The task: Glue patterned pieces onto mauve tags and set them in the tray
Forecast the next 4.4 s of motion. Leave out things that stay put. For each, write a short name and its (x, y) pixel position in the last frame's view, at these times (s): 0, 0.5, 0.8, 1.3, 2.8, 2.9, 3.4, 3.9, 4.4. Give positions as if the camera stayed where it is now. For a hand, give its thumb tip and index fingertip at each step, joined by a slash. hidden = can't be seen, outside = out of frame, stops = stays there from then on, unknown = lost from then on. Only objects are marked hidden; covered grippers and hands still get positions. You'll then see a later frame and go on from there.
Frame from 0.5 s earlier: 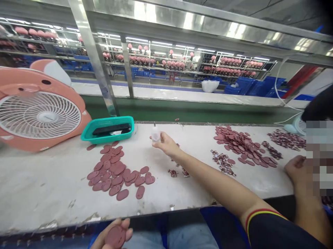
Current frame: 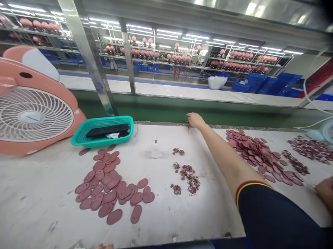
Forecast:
right hand: (182, 119)/(183, 117) (190, 115)/(188, 115) (150, 235)/(150, 220) outside outside outside unknown

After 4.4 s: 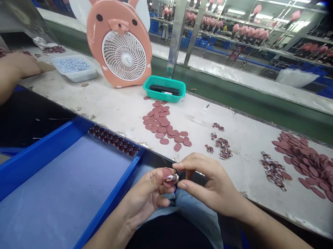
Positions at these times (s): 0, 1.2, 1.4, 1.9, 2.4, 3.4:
clear glue bottle: (200, 115) (200, 115) (200, 115) (200, 115) (200, 115) (207, 124)
mauve oval tag: (167, 176) (119, 154) (128, 155) hidden hidden hidden
small patterned piece: (172, 179) (113, 158) (123, 158) hidden hidden hidden
left hand: (165, 172)/(171, 175) (117, 156)/(118, 160) (128, 155)/(127, 157) (136, 158)/(134, 158) unknown
right hand: (179, 183)/(173, 169) (136, 187)/(132, 186) (146, 181)/(142, 180) (152, 178)/(147, 178) (158, 176)/(153, 175) (194, 126)/(197, 125)

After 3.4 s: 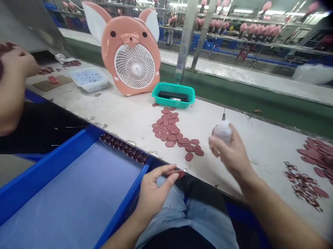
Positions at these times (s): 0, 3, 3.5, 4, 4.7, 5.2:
clear glue bottle: (222, 133) hidden (232, 211) (234, 208) (222, 115) (211, 124)
mauve oval tag: (178, 174) (176, 186) (177, 186) (178, 187) hidden hidden
small patterned piece: hidden (225, 99) (225, 99) (225, 99) (225, 99) (240, 100)
left hand: (174, 173)/(178, 166) (174, 189)/(175, 175) (176, 190)/(177, 176) (177, 190)/(178, 177) unknown

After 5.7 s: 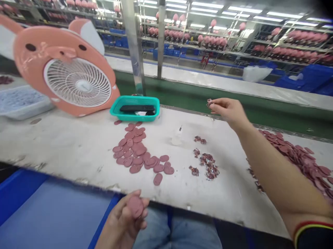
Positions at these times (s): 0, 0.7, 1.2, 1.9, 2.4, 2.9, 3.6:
mauve oval tag: (135, 206) outside outside outside outside outside outside
small patterned piece: (210, 102) outside outside outside outside outside outside
left hand: (137, 208)/(140, 194) outside outside outside outside outside outside
right hand: (209, 105)/(208, 105) outside outside outside outside outside outside

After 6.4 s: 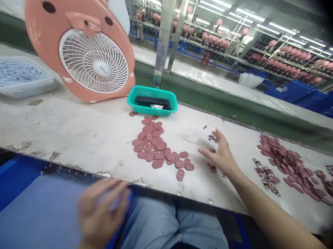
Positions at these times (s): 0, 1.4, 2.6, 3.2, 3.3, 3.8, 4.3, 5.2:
clear glue bottle: (197, 135) (234, 218) outside outside outside outside outside (223, 169)
mauve oval tag: hidden (216, 230) (197, 232) (197, 233) (197, 233) (195, 234) (197, 236) (179, 223)
left hand: (124, 191)/(122, 185) (219, 239)/(213, 222) (199, 240)/(193, 213) (200, 242)/(193, 215) (200, 241)/(193, 215) (199, 243)/(191, 216) (199, 244)/(192, 217) (188, 228)/(173, 204)
right hand: (199, 147)/(215, 129) outside/(213, 207) outside/(257, 237) outside/(254, 235) outside/(255, 236) outside/(252, 232) outside/(252, 225) (236, 180)/(217, 157)

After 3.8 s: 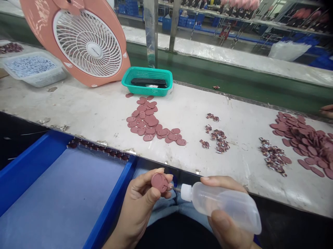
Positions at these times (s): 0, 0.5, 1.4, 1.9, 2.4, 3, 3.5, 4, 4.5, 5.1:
clear glue bottle: (224, 205) (226, 203) (197, 134) (187, 146) stops
mauve oval tag: (159, 183) (160, 184) (148, 175) (153, 171) (158, 168) (166, 188) (165, 188) (165, 189) (166, 199) (163, 194)
small patterned piece: (216, 119) (216, 119) (216, 119) (216, 119) (226, 112) (174, 181) (172, 189) (171, 193) (182, 213) (173, 203)
left hand: (159, 187)/(161, 172) (160, 188)/(161, 173) (151, 176)/(149, 164) unknown
right hand: (213, 217)/(207, 182) (216, 210)/(212, 180) (207, 143)/(195, 125) (197, 149)/(192, 127) (224, 113)/(224, 111) (177, 186)/(170, 181) (176, 193)/(167, 190) (175, 196)/(166, 193) (186, 212)/(169, 210) (173, 204)/(159, 205)

